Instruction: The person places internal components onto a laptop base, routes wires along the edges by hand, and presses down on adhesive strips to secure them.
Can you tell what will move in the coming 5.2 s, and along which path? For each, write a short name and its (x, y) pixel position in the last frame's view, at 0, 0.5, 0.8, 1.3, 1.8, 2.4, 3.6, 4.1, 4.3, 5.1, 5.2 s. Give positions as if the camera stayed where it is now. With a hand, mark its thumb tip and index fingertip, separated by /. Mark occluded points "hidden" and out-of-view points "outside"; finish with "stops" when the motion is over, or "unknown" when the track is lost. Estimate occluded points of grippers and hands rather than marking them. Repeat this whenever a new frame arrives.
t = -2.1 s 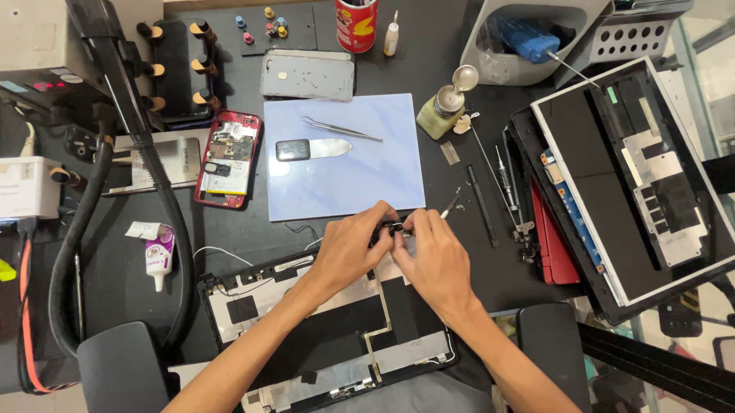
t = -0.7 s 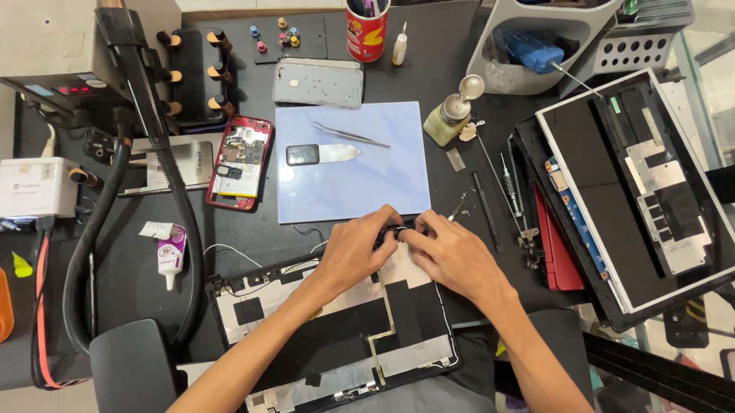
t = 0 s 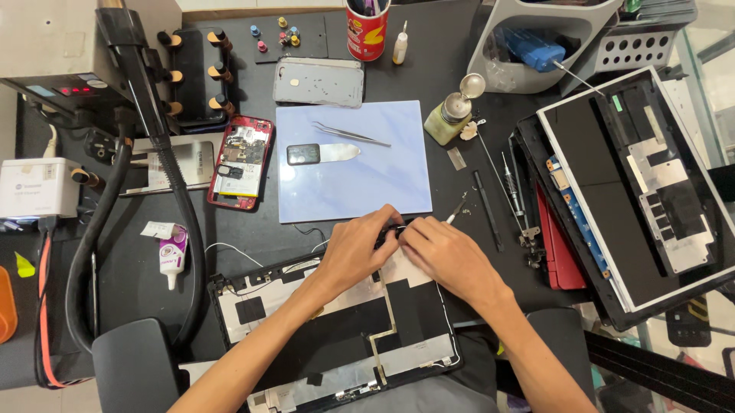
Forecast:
left hand: (394, 232)/(394, 220) (393, 234)/(393, 222) (392, 236)/(396, 224) (397, 239)/(402, 229) (403, 247)/(409, 234) (407, 247)/(403, 242) (404, 237)/(404, 227) (397, 226)/(390, 220) (393, 223)/(386, 219) (389, 239)/(390, 223) (389, 239)/(391, 224)
right hand: (407, 249)/(410, 239) (412, 244)/(416, 230) (422, 235)/(426, 220) (419, 233)/(417, 222) (418, 236)/(418, 227) (427, 242)/(425, 232) (415, 237)/(418, 224) (416, 233)/(408, 214) (403, 250)/(403, 215) (407, 240)/(406, 226) (408, 241)/(406, 225)

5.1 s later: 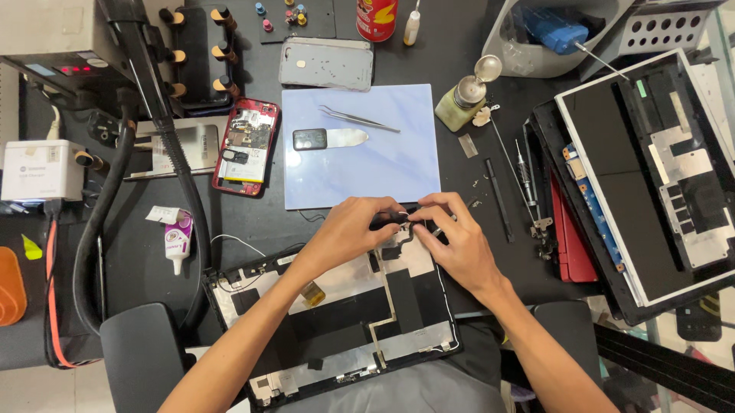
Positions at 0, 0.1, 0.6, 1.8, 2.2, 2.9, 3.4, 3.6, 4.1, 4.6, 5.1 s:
black laptop lid panel with foil lining: (333, 309) (333, 309) (330, 311) (329, 308) (333, 312) (348, 311) stops
thin white antenna wire: (257, 250) (257, 251) (257, 250) (257, 250) (257, 251) (330, 207) (299, 218) (317, 211) stops
left hand: (397, 230)/(398, 213) (397, 229)/(399, 214) (393, 229)/(396, 212) (401, 224)/(392, 214) (399, 227)/(399, 215) (280, 157)/(285, 143) (366, 228)/(364, 214) (364, 251)/(374, 232) (358, 256)/(372, 232) stops
right hand: (416, 231)/(415, 216) (417, 232)/(415, 215) (417, 235)/(413, 226) (414, 226)/(417, 214) (417, 223)/(412, 207) (429, 222)/(431, 207) (431, 226)/(433, 210) (429, 226)/(434, 210) (421, 231)/(439, 214) (420, 232)/(434, 213) (444, 204)/(441, 194)

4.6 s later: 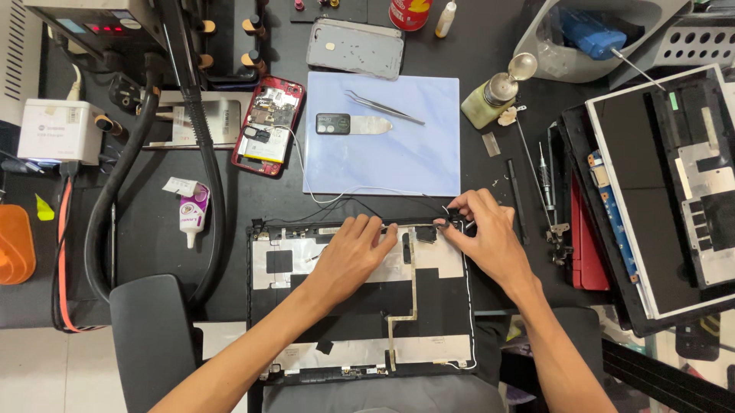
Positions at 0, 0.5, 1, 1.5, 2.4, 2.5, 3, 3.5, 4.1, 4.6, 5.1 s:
slim white craft knife: hidden (478, 217) (497, 238) (493, 211) (477, 203) stops
left hand: (374, 249)/(391, 225) (374, 249)/(392, 223) (370, 247)/(389, 227) (368, 245)/(389, 229) (363, 247)/(383, 223) (357, 247)/(379, 223) (336, 245)/(334, 236) (335, 235)/(331, 231) (346, 268)/(351, 239) (347, 264)/(352, 231) (336, 242)/(340, 221)
right hand: (438, 227)/(452, 209) (465, 201)/(463, 191) (493, 247)/(498, 234) (497, 233)/(510, 233) (403, 253)/(405, 225) (402, 255)/(400, 226) (390, 254)/(386, 224) (387, 262)/(363, 228) (389, 266)/(369, 227) (378, 266)/(366, 229) (377, 266)/(367, 235)

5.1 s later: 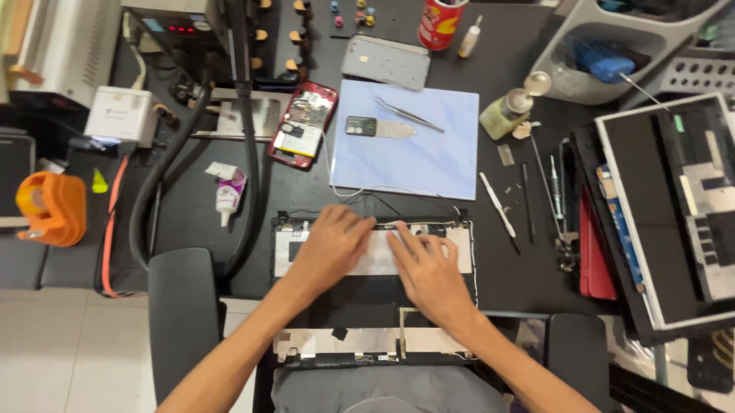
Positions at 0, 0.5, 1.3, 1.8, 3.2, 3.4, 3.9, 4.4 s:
black laptop lid panel with foil lining: (374, 294) (376, 297) (381, 298) (380, 299) (385, 265) (378, 253) (371, 236) (390, 230)
thin white antenna wire: (357, 193) (357, 193) (383, 178) (383, 181) (312, 182) (291, 186) (276, 180) (279, 185)
left hand: (364, 239)/(369, 220) (342, 210)/(340, 195) (365, 225)/(367, 204) (383, 247)/(386, 220) (365, 197)/(360, 204) (342, 190)/(342, 192) (316, 188)/(320, 188) (331, 192)/(332, 190)
right hand: (399, 266)/(392, 235) (441, 224)/(446, 201) (471, 201)/(467, 193) (469, 218)/(469, 211) (531, 190)/(530, 183) (513, 193)/(512, 186) (474, 211)/(473, 202) (463, 217)/(464, 207)

